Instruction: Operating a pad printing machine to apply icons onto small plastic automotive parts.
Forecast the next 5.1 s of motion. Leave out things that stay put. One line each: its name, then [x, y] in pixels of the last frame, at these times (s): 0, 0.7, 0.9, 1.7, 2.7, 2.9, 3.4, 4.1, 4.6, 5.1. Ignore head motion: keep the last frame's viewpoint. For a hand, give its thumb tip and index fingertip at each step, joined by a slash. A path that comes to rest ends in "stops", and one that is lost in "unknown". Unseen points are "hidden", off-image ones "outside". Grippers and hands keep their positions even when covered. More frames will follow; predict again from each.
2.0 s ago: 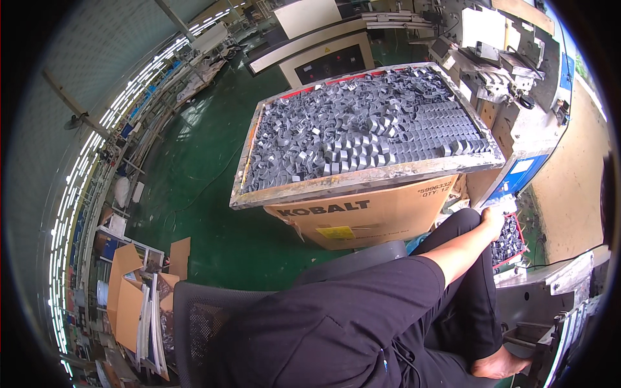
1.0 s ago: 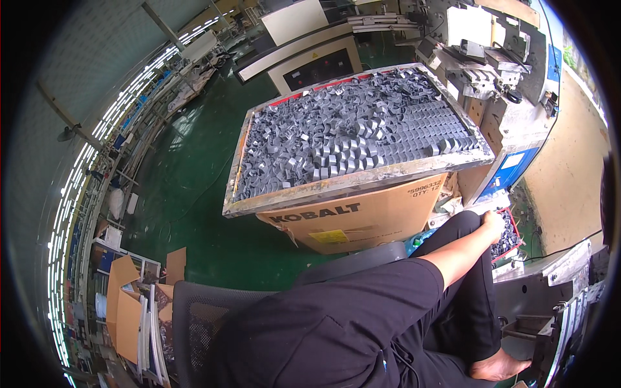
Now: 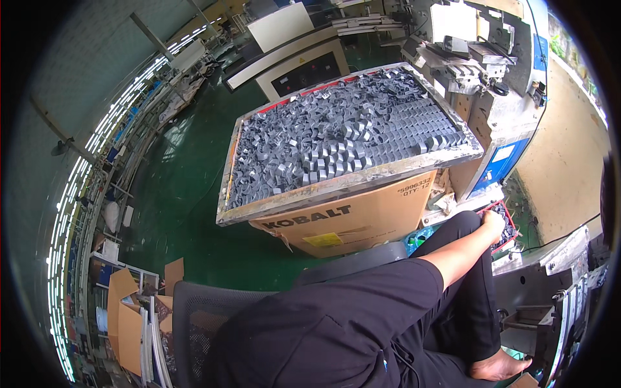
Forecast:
left hand: [491, 236]/[493, 228] [494, 237]/[495, 232] [493, 239]/[494, 234] [494, 238]/[494, 234] [494, 240]/[495, 236] [496, 239]/[497, 232] [522, 247]/[516, 242] [495, 214]/[499, 212] [536, 341]/[533, 342] [463, 198]/[465, 203]
right hand: [543, 375]/[545, 368] [546, 359]/[547, 351] [546, 356]/[546, 349] [536, 368]/[535, 361] [527, 366]/[525, 358] [528, 367]/[527, 357] [533, 370]/[533, 359] unknown

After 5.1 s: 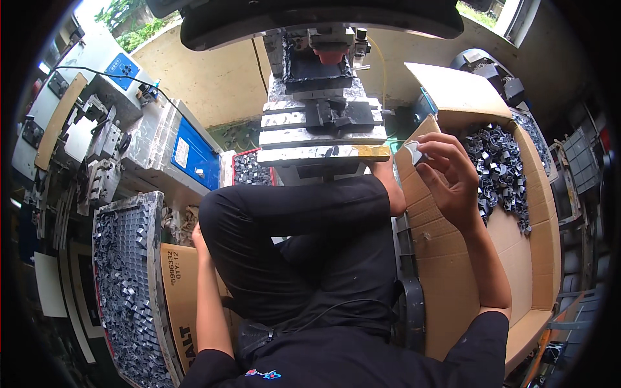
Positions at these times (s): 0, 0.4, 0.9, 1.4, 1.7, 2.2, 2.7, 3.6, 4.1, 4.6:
small grey plastic button cap: [414, 152] [416, 154] [357, 109] stops
left hand: [208, 217]/[215, 214] [247, 200]/[232, 190] [330, 122]/[330, 106] [349, 125]/[347, 103] [348, 125]/[346, 106] [353, 125]/[343, 103] [355, 121]/[338, 97] stops
right hand: [418, 167]/[420, 147] [422, 166]/[425, 150] [362, 119]/[364, 108] [364, 122]/[364, 112] [368, 133]/[364, 115] [373, 139]/[367, 120] [377, 133]/[374, 117] [358, 195]/[369, 183] [356, 333]/[370, 316] [356, 304]/[371, 295]

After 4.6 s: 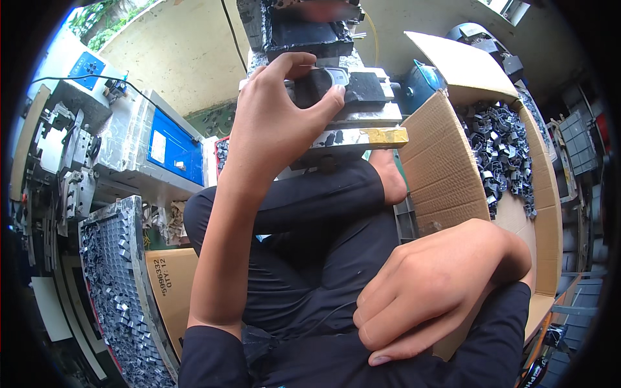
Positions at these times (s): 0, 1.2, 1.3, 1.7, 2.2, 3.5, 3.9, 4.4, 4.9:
small grey plastic button cap: [336, 77] [337, 77] [337, 78] [337, 76] [337, 76] [336, 79] [304, 108] [296, 256] [293, 267]
left hand: [337, 92]/[308, 61] [336, 92]/[307, 62] [338, 92]/[308, 62] [337, 93]/[308, 62] [336, 92]/[308, 62] [341, 99]/[316, 66] [305, 132]/[288, 92] [306, 271]/[305, 226] [305, 290]/[314, 245]
right hand: [381, 361]/[397, 339] [369, 114]/[364, 100] [369, 114]/[365, 99] [369, 114]/[365, 100] [369, 115]/[365, 100] [369, 114]/[365, 99] [361, 127]/[362, 112] [323, 256]/[332, 240] unknown

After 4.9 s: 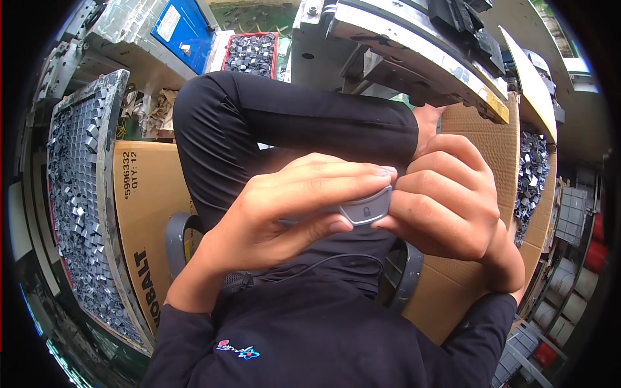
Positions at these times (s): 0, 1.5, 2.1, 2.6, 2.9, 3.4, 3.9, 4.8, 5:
small grey plastic button cap: [366, 208] [89, 178] [94, 178] [94, 177] [95, 176] [96, 174] [85, 167] hidden hidden
left hand: [358, 242]/[377, 181] [93, 168]/[83, 169] [101, 168]/[90, 166] [101, 168]/[92, 164] [102, 168]/[92, 163] [103, 170]/[92, 163] [112, 146]/[106, 137] outside [465, 12]/outside

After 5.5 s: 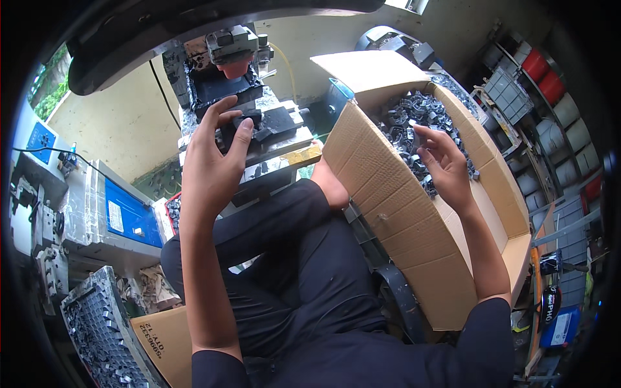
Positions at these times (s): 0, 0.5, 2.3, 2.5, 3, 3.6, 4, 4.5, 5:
small grey plastic button cap: [419, 139] [376, 186] [275, 123] [263, 119] [257, 117] stops
left hand: [247, 123]/[235, 100] [249, 121]/[236, 100] [267, 144]/[237, 98] [264, 145]/[238, 99] [255, 141]/[240, 107] [256, 127]/[244, 113] [252, 130]/[241, 113] [257, 129]/[236, 107] [259, 127]/[235, 101]
right hand: [420, 149]/[415, 128] [381, 196]/[371, 175] [290, 131]/[281, 116] [274, 123]/[266, 110] [269, 127]/[262, 115] [275, 122]/[267, 109] [288, 116]/[275, 113] [282, 137]/[276, 120] [286, 129]/[276, 118]

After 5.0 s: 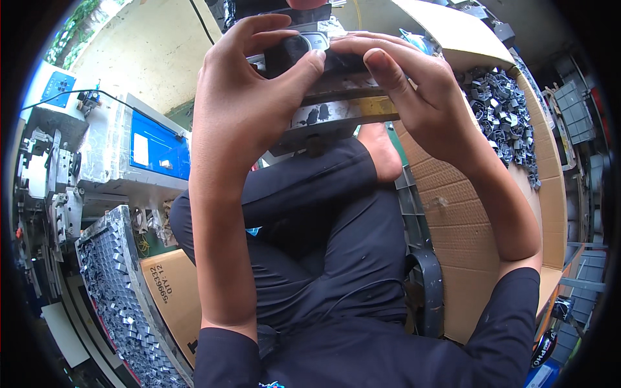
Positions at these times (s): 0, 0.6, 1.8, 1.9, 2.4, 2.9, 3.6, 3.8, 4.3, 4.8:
right hand: [361, 64]/[346, 49] [363, 61]/[348, 51] [362, 63]/[348, 50] [364, 62]/[348, 50] [364, 62]/[349, 52] [379, 54]/[361, 31] [380, 55]/[361, 33] [379, 55]/[360, 31] [376, 56]/[361, 26] [386, 61]/[384, 40]

